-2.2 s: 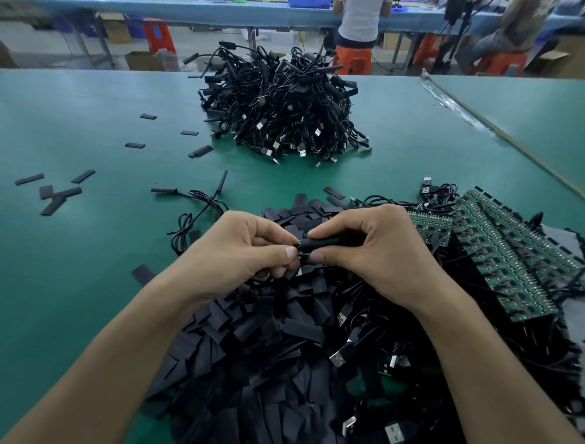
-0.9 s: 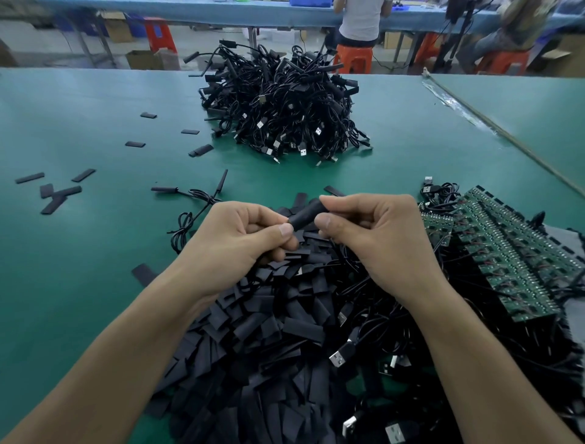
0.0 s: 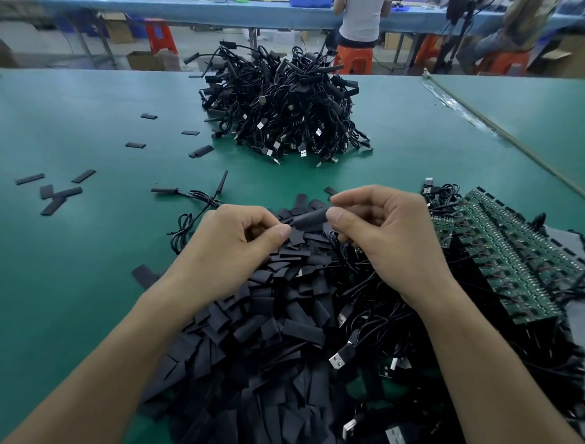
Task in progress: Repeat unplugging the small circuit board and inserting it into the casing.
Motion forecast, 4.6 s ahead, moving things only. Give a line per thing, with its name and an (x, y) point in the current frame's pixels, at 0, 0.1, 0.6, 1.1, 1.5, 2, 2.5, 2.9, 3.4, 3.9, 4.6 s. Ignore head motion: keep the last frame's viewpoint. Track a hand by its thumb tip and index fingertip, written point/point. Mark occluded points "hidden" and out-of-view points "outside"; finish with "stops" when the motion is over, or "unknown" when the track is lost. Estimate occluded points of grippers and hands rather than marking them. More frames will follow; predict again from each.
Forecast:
black sleeve casing: (310, 219) (275, 193) (233, 199) stops
black USB cable with small circuit board: (286, 224) (255, 204) (223, 219) (198, 247) stops
green circuit board strip with cables: (442, 230) (433, 227) (402, 216) (346, 225) (345, 224) (345, 234) (353, 243) (357, 245) (366, 238) (439, 214) (452, 236)
black USB cable with small circuit board: hidden hidden hidden hidden hidden hidden hidden hidden (323, 238) (231, 188) (280, 195)
left hand: (285, 225)/(284, 241) (251, 208)/(265, 207) (227, 207)/(235, 187) (327, 241)/(327, 233) (322, 241)/(309, 236) (318, 255)/(316, 248) (325, 264)/(314, 255) (328, 264)/(314, 256) (331, 249)/(325, 244) (218, 164)/(223, 174) (272, 201)/(285, 180)
right hand: (329, 211)/(331, 202) (345, 199)/(345, 193) (379, 219)/(388, 194) (316, 231)/(315, 207) (311, 228)/(327, 229) (319, 232)/(324, 241) (320, 237)/(331, 247) (322, 235)/(330, 245) (328, 223)/(334, 233) (404, 196)/(419, 209) (322, 239)/(300, 220)

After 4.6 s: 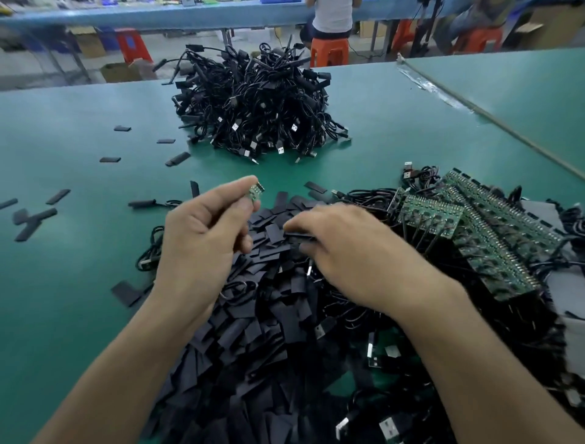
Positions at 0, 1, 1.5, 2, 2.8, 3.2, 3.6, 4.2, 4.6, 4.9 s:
black USB cable with small circuit board: (253, 194) (265, 204) (280, 214) (277, 214) (276, 225) (273, 219) (276, 217) (271, 218) (274, 220) (278, 226)
black sleeve casing: (299, 236) (304, 229) (296, 224) (297, 232) hidden hidden hidden hidden hidden hidden
black sleeve casing: hidden hidden hidden hidden (296, 258) (295, 223) (289, 227) (298, 223) (300, 218) (302, 222)
left hand: (246, 201)/(256, 178) (257, 209)/(259, 209) (279, 216)/(279, 221) (279, 222)/(272, 221) (274, 231)/(271, 231) (272, 223)/(267, 225) (276, 223)/(270, 225) (264, 212)/(271, 219) (265, 210)/(276, 219) (269, 217)/(279, 227)
right hand: (302, 235)/(279, 217) (301, 226)/(295, 224) (295, 226)/(296, 212) (282, 246)/(281, 224) (294, 257)/(285, 248) (296, 230)/(303, 216) (284, 231)/(296, 222) (283, 236)/(287, 213) (289, 231)/(292, 210) (288, 236)/(288, 212)

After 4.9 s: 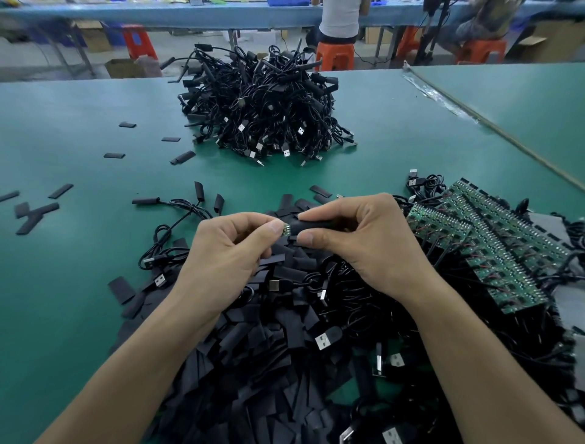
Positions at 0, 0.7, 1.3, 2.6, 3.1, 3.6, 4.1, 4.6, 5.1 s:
black USB cable with small circuit board: (285, 230) (287, 236) hidden (287, 239) (287, 240) (285, 241) (287, 245) (288, 248) (286, 242)
black sleeve casing: (311, 226) (312, 232) (310, 239) (314, 231) (314, 232) (313, 236) (317, 238) (315, 242) (307, 229)
left hand: (277, 220)/(287, 231) (284, 224)/(288, 239) (287, 232)/(294, 242) (274, 240)/(283, 244) (275, 244)/(282, 246) (275, 242)/(283, 246) (280, 246)/(284, 255) (285, 251)/(293, 255) (282, 240)/(287, 250)
right hand: (295, 240)/(297, 216) (296, 245)/(297, 221) (292, 254)/(293, 235) (299, 246)/(299, 222) (299, 246)/(297, 221) (297, 251)/(296, 224) (298, 253)/(295, 230) (296, 256)/(290, 235) (295, 244)/(296, 211)

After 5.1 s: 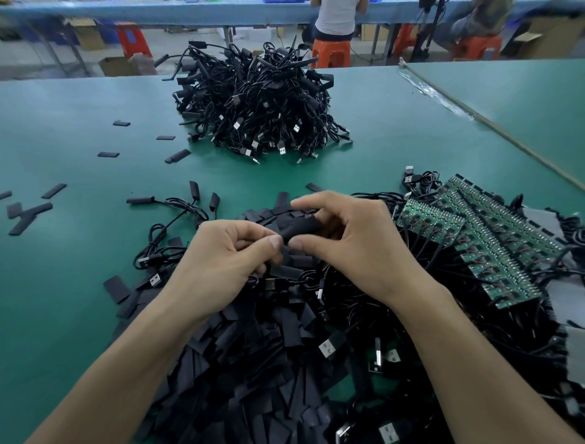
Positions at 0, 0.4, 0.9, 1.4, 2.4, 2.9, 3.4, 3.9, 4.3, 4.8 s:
green circuit board strip with cables: (432, 222) (432, 222) (432, 222) (432, 222) (432, 222) (432, 222) (434, 222) (390, 210) (362, 207) (326, 215)
black USB cable with small circuit board: (280, 240) (276, 230) (279, 237) (272, 236) (287, 209) (199, 219) (197, 234) stops
black sleeve casing: (301, 227) (292, 218) (294, 224) (288, 223) (319, 195) (196, 198) (206, 192) stops
left hand: (277, 238)/(282, 249) (276, 230)/(281, 241) (276, 235)/(282, 243) (269, 233)/(275, 239) (275, 215)/(267, 242) (189, 233)/(171, 188) (243, 232)/(249, 216) (298, 244)/(303, 237) (278, 260)/(285, 260) (304, 246)/(292, 233)
right hand: (290, 242)/(290, 209) (305, 216)/(303, 201) (302, 222)/(303, 213) (297, 229)/(297, 211) (330, 188)/(333, 173) (338, 228)/(333, 233) (312, 241)/(316, 237) (300, 252)/(292, 233) (361, 204)/(334, 177) (287, 219)/(296, 199)

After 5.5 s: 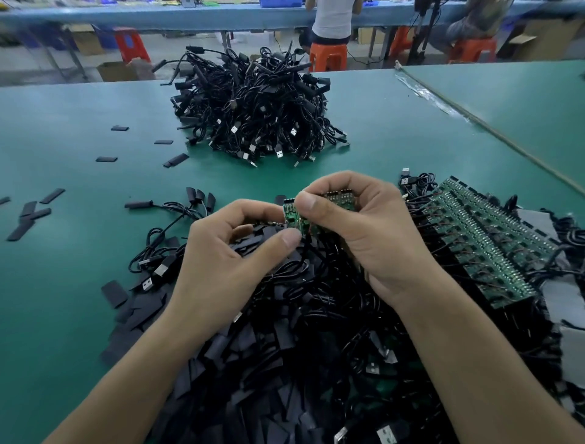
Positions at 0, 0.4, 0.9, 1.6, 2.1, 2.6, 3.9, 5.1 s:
green circuit board strip with cables: (322, 209) (312, 214) (313, 220) (384, 222) (430, 222) stops
black USB cable with small circuit board: hidden hidden (277, 219) (208, 256) (224, 195) (239, 215) (245, 204) (270, 225)
black sleeve casing: hidden hidden hidden hidden hidden hidden (287, 277) (289, 234)
left hand: (298, 230)/(292, 216) (292, 230)/(286, 229) (289, 236)/(290, 231) (186, 177)/(204, 176) (220, 200)/(220, 191) (236, 220)/(241, 207) (230, 211)/(252, 196) (274, 225)/(264, 225)
right hand: (296, 203)/(304, 199) (280, 210)/(299, 209) (291, 212)/(289, 216) (378, 208)/(385, 177) (289, 265)/(297, 268) (297, 270)/(289, 268) (285, 284)/(289, 274) (274, 249)/(274, 220)

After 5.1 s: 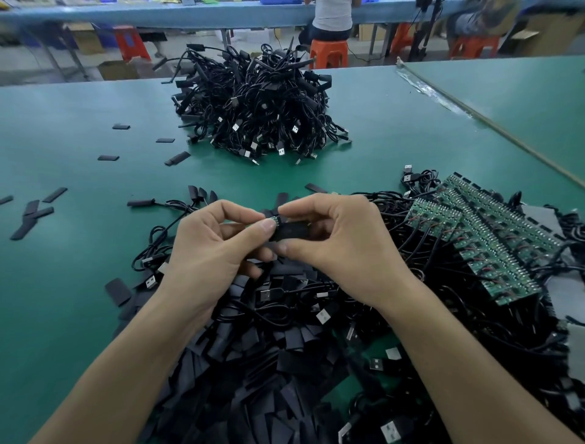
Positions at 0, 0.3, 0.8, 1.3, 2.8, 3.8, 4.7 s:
black USB cable with small circuit board: (273, 222) (273, 220) (277, 224) (277, 233) (281, 239) stops
black sleeve casing: (292, 231) (294, 232) (301, 225) (296, 237) (304, 234) (309, 232) (310, 231)
left hand: (277, 222)/(267, 222) (272, 219)/(263, 221) (275, 221)/(274, 224) (278, 226)/(275, 234) (275, 229)/(282, 256) (278, 241)/(286, 244) (282, 242)/(288, 245)
right hand: (277, 246)/(277, 217) (280, 243)/(279, 223) (292, 233)/(290, 220) (288, 248)/(284, 225) (293, 236)/(286, 224) (289, 244)/(289, 226) (288, 243)/(289, 229)

